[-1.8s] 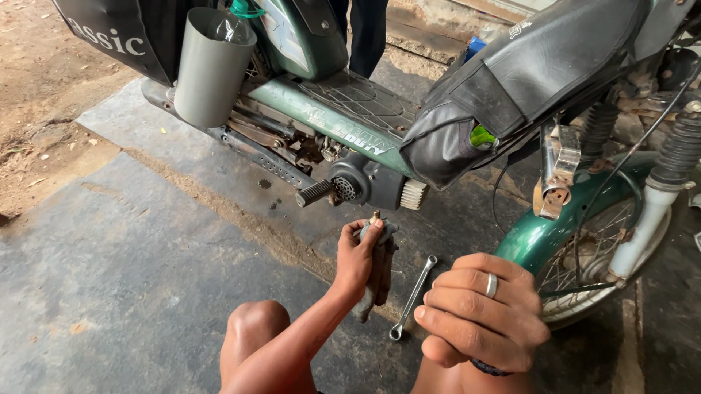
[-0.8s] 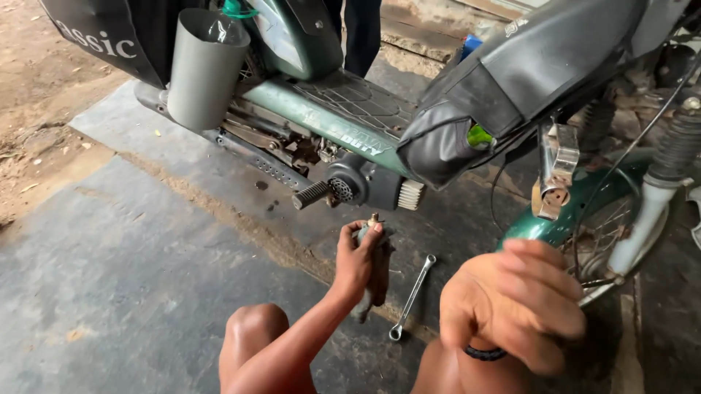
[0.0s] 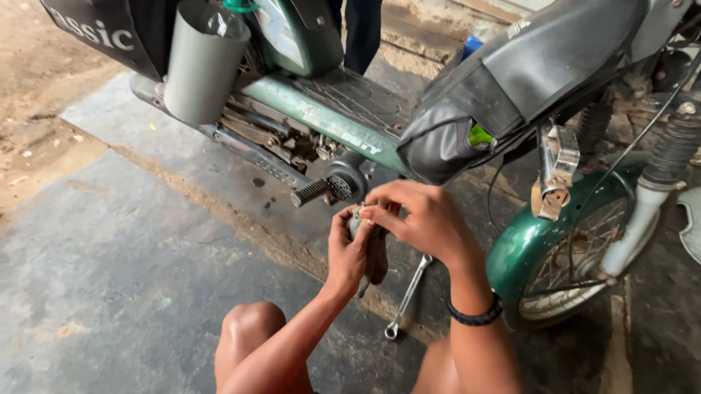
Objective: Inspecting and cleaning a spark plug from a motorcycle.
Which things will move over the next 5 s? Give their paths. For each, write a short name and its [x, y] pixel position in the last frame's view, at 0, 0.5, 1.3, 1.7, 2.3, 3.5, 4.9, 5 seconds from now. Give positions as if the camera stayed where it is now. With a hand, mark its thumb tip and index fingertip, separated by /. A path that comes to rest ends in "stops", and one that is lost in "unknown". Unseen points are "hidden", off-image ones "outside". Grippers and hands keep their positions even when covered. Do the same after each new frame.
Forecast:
spark plug: [360, 211] [343, 203] [397, 208] [416, 227] [448, 245] [421, 202] hidden hidden
dirty grey rag: [372, 254] [361, 242] [398, 241] [415, 265] [374, 263] hidden [358, 353] [355, 361]
left hand: [367, 219]/[359, 209] [352, 210]/[351, 201] [402, 218]/[394, 201] [421, 241]/[412, 221] [358, 223]/[356, 231] [252, 181]/[234, 174] [363, 351]/[367, 335] [367, 360]/[371, 340]
right hand: [367, 216]/[372, 203] [361, 208]/[362, 198] [418, 221]/[415, 212] [420, 238]/[418, 230] [450, 250]/[442, 240] [418, 203]/[425, 197] [427, 194]/[422, 201] [425, 196]/[422, 203]

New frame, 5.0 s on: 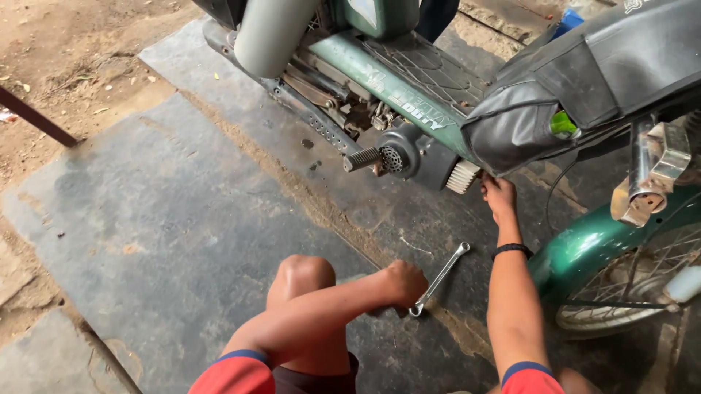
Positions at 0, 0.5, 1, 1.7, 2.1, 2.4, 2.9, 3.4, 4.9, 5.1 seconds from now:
dirty grey rag: [390, 310] [384, 312] [383, 317] [385, 322] [381, 320] [379, 319] [382, 318] [347, 161] [355, 159] [357, 158]
left hand: [402, 311]/[407, 295] [405, 314]/[409, 301] [408, 321]/[410, 303] [409, 319]/[414, 301] [404, 320]/[407, 300] [404, 319]/[406, 299] [409, 319]/[409, 297] [342, 138]/[329, 131] [349, 135]/[334, 135] [349, 134]/[336, 133]
right hand: [483, 172]/[478, 179] [487, 175]/[481, 184] [491, 180]/[489, 186] [496, 184]/[494, 185] [491, 182]/[489, 184] [489, 183]/[488, 179] [495, 179]/[492, 181] [479, 176]/[480, 173] [483, 162]/[479, 174] [484, 161]/[478, 179]

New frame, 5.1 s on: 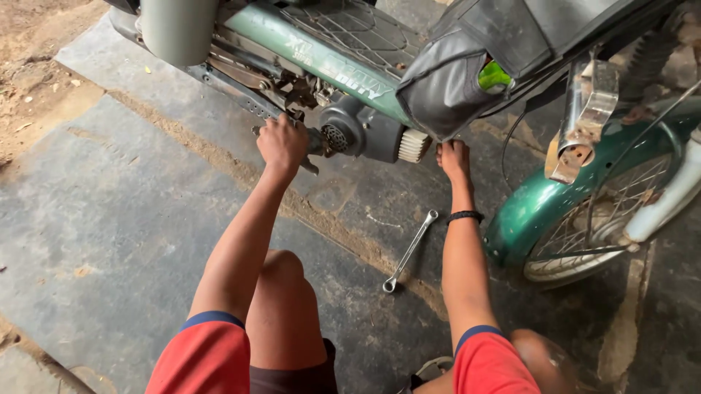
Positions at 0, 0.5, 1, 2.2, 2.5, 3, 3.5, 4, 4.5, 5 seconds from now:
left hand: [297, 123]/[284, 124] [299, 119]/[286, 120] [297, 119]/[287, 122] [298, 122]/[289, 123] [300, 127]/[288, 125] [292, 128]/[276, 126] [288, 126]/[272, 131] [293, 125]/[274, 126] [297, 124]/[278, 123] [300, 123]/[282, 121]
right hand: [443, 130]/[440, 150] [447, 128]/[442, 144] [448, 128]/[441, 145] [444, 135]/[441, 146] [446, 143]/[444, 152] [444, 141]/[444, 140] [442, 142]/[438, 151] [439, 140]/[436, 145] [443, 150]/[435, 163] [423, 226]/[417, 236]

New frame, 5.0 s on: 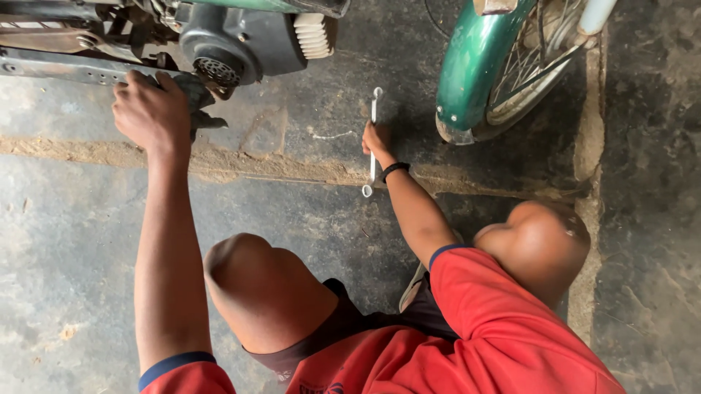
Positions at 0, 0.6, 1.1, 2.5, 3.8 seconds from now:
dirty grey rag: [197, 105] [194, 101] [197, 101] [192, 94] [184, 68]
silver ring spanner: [372, 142] [360, 58] hidden hidden hidden
left hand: [153, 74]/[130, 83] [153, 73]/[133, 82] [150, 72]/[134, 82] [153, 68]/[136, 75] [146, 44]/[136, 56]
right hand: [367, 119]/[365, 132] [369, 14]/[358, 47] [351, 1]/[348, 17] [347, 9]/[349, 7] outside/[332, 11]

